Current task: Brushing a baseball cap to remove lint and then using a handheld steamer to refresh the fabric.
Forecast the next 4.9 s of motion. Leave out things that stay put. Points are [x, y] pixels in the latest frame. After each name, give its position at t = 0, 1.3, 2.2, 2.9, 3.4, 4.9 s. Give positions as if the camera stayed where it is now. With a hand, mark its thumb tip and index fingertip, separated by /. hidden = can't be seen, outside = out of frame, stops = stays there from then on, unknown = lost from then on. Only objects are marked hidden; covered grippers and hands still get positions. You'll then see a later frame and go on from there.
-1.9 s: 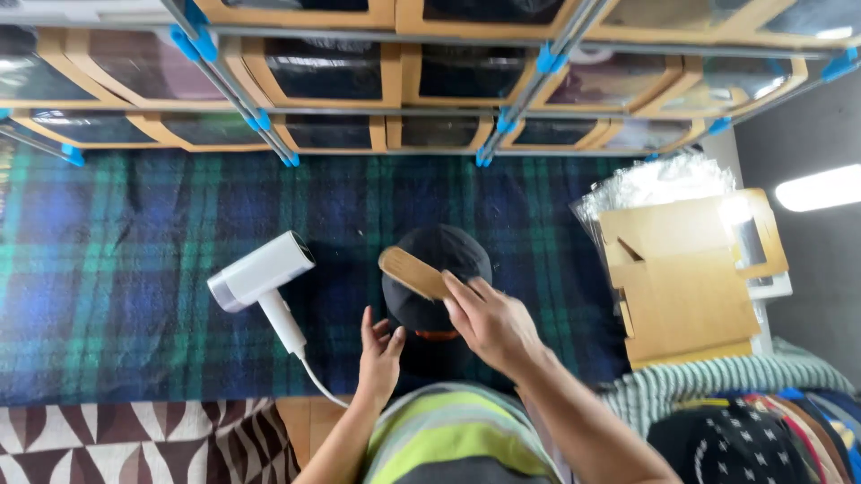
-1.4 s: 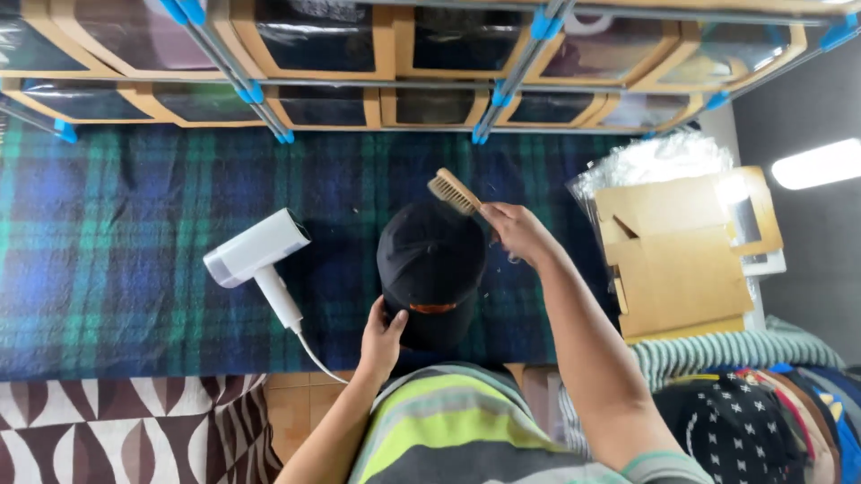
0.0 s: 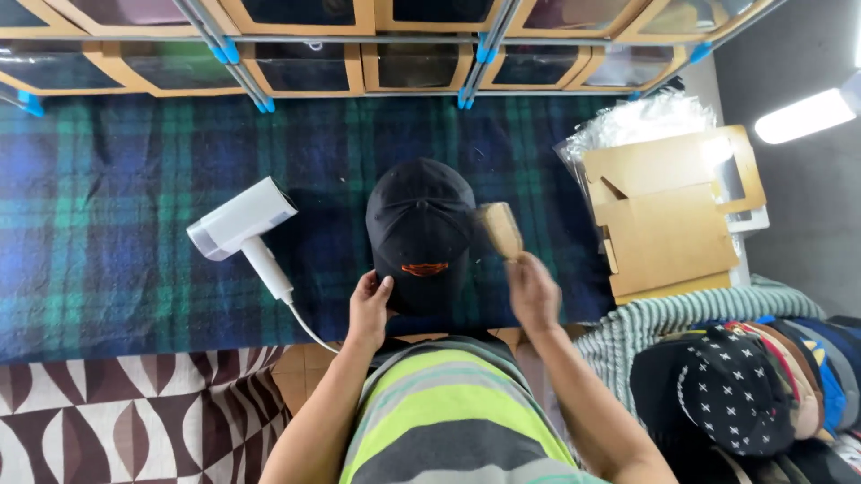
wooden bristle brush: [503, 235] [454, 282] [509, 220] [429, 234] [358, 278] [441, 157]
left hand: [388, 277]/[384, 269] [379, 282]/[385, 282] [376, 286]/[381, 286] [423, 261]/[407, 229] [355, 284]/[353, 281] [432, 156]/[425, 171]
right hand: [509, 262]/[514, 260] [477, 279]/[485, 273] [513, 246]/[505, 252] [468, 204]/[465, 197] [455, 195]/[454, 185] [429, 242]/[426, 227]

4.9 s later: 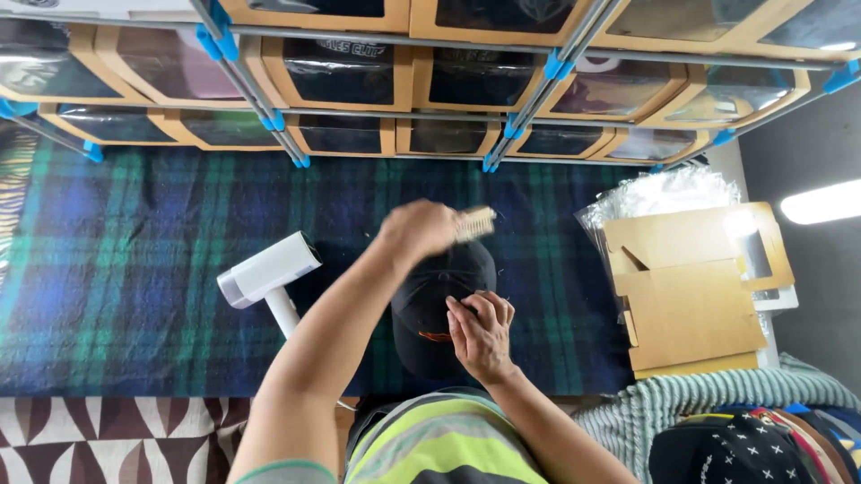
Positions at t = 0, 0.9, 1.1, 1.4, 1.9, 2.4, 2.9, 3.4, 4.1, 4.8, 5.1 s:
black baseball cap with orange logo: [441, 302] [443, 295] [443, 295] [443, 295] [444, 298] [442, 300] [443, 301] [442, 243] [443, 196] [442, 326] [420, 326]
wooden bristle brush: [465, 226] [370, 331] [392, 328] [408, 365] [562, 316] [528, 305] stops
left hand: [458, 226]/[449, 237] [370, 342]/[369, 342] [398, 345]/[388, 342] [360, 332]/[377, 332] [399, 332]/[403, 333] [399, 330]/[403, 332] [386, 287]/[387, 278] [391, 228]/[389, 219] [404, 215]/[394, 196] [368, 333]/[399, 313] [380, 329]/[379, 328]
right hand: [450, 314]/[449, 299] [445, 335]/[445, 328] [406, 386]/[409, 347] [428, 387]/[435, 387] [572, 346]/[574, 333] [526, 339]/[533, 316] [498, 285]/[492, 271] [498, 227]/[488, 220] [494, 191]/[493, 186] [447, 260]/[460, 265] [449, 268]/[428, 273]

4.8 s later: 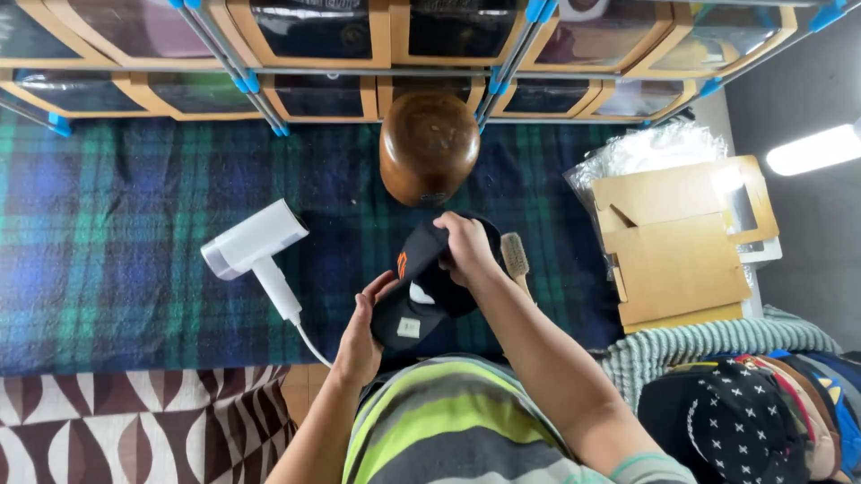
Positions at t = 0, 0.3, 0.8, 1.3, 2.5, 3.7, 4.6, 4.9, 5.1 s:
black baseball cap with orange logo: [430, 280] [408, 279] [421, 288] [422, 291] [418, 290] [422, 299] [424, 287] [430, 289] [435, 287]
wooden bristle brush: [517, 263] [517, 263] [517, 263] [517, 263] hidden [439, 269] [436, 250] [446, 246] [411, 278]
curved pale cardboard cap insert: hidden [404, 285] [418, 295] [419, 297] [450, 195] [444, 201] stops
left hand: [357, 292]/[388, 273] [370, 290]/[369, 290] [384, 303]/[384, 301] [386, 303]/[386, 305] [368, 317]/[370, 310] [394, 309]/[382, 285] [402, 316]/[394, 292] [403, 317]/[396, 293] [407, 317]/[401, 295]
right hand: [435, 220]/[448, 226] [436, 226]/[416, 234] [402, 272]/[414, 247] [417, 256]/[425, 252] [493, 142]/[481, 147] [459, 293]/[464, 280] [447, 276]/[454, 264] [453, 271]/[464, 259] [436, 296]/[439, 284]

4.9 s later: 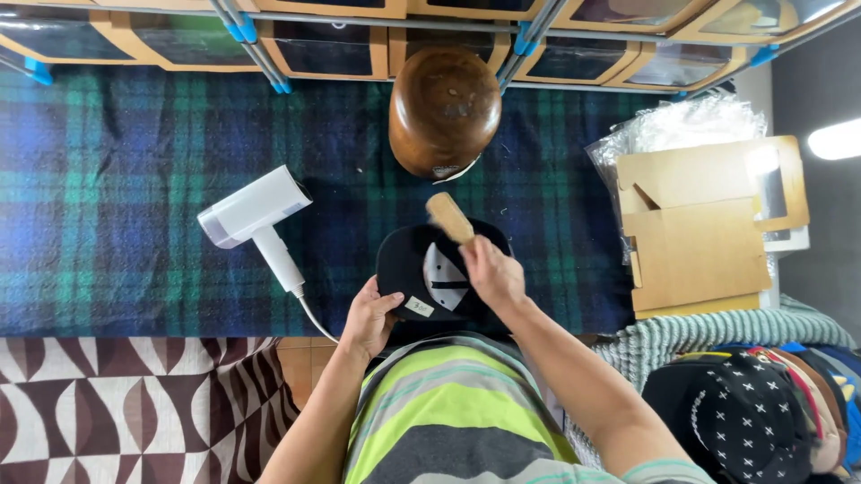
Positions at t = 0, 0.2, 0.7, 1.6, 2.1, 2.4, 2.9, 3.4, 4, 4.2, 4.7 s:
black baseball cap with orange logo: [437, 273] [443, 273] [447, 263] [449, 253] [447, 245] [445, 245] [437, 247] [434, 246] [410, 242] [424, 245] [442, 239]
wooden bristle brush: [453, 223] [416, 256] [410, 281] [429, 273] [429, 250] [417, 269] [413, 256] [423, 256] [468, 261] [469, 262] [431, 248]
left hand: [407, 296]/[399, 271] [411, 298]/[404, 275] [408, 295]/[405, 278] [399, 232]/[402, 224] [399, 225]/[402, 215] [401, 225]/[403, 214] [390, 232]/[397, 216] [387, 230]/[392, 212] [370, 259]/[359, 236] [382, 267]/[380, 250] [395, 267]/[393, 251]
right hand: [460, 251]/[472, 238] [442, 277]/[445, 264] [432, 295]/[445, 288] [449, 287]/[455, 271] [448, 272]/[455, 259] [440, 282]/[444, 269] [433, 274]/[441, 264] [443, 275]/[451, 264] [484, 290]/[481, 294] [488, 297]/[488, 273] [450, 283]/[448, 265]

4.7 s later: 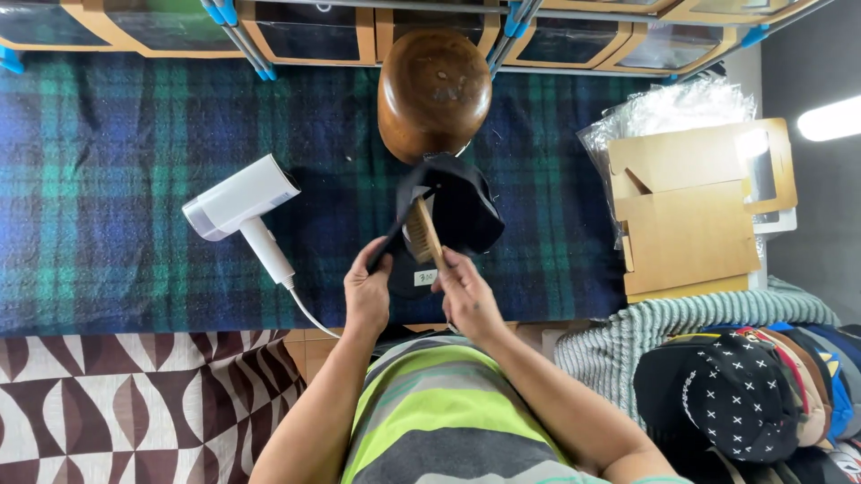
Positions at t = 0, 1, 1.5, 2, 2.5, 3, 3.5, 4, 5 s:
black baseball cap with orange logo: [437, 226] [431, 241] [427, 243] [429, 241] [412, 238] [411, 232] [418, 231] [425, 241] [450, 235]
wooden bristle brush: [426, 235] [416, 243] [421, 232] [421, 253] [454, 243] [449, 230] [420, 256] [458, 231] [529, 150]
left hand: [390, 255]/[387, 239] [377, 263]/[374, 250] [373, 267]/[372, 255] [384, 250]/[386, 238] [368, 249]/[367, 233] [366, 246]/[365, 231] [379, 236]/[378, 223] [383, 239]/[385, 227] [411, 236]/[387, 186]
right hand: [446, 270]/[444, 252] [439, 266]/[435, 256] [433, 266]/[435, 252] [441, 279]/[437, 267] [474, 270]/[470, 255] [465, 264]/[466, 249] [455, 282]/[446, 270] [473, 262]/[471, 246] [492, 196]/[510, 199]

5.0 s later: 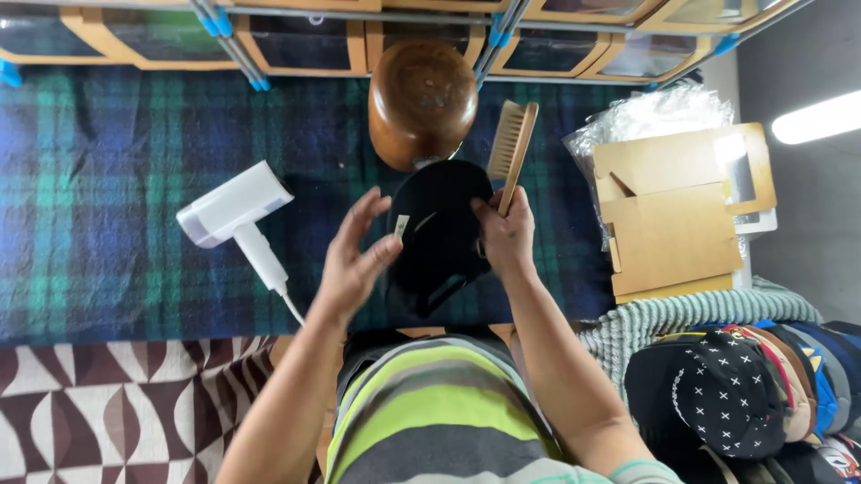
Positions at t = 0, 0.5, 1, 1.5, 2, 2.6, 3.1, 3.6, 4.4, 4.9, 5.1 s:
black baseball cap with orange logo: [439, 238] [414, 223] [424, 220] [403, 205] [411, 197] [432, 215] [436, 208] [436, 211] [428, 218] [394, 207] [403, 217]
wooden bristle brush: [513, 155] [460, 238] [431, 237] [425, 259] [466, 236] [422, 275] [431, 254] [423, 261] [445, 233] [460, 241] [451, 230]
left hand: [399, 238]/[375, 189] [381, 223]/[377, 206] [379, 219]/[385, 220] [359, 209]/[361, 204] [371, 174]/[367, 162] [424, 179]/[421, 174] [424, 175]/[420, 176] [416, 178]/[409, 169] [390, 212]/[385, 198] [340, 220]/[339, 216] [345, 225]/[356, 228]
right hand: [478, 199]/[496, 203] [476, 272]/[487, 265] [447, 263]/[451, 254] [441, 282]/[442, 270] [490, 272]/[488, 249] [445, 285]/[433, 274] [457, 266]/[452, 261] [447, 279]/[445, 271] [466, 262]/[464, 247] [484, 278]/[481, 258] [469, 267]/[474, 245]

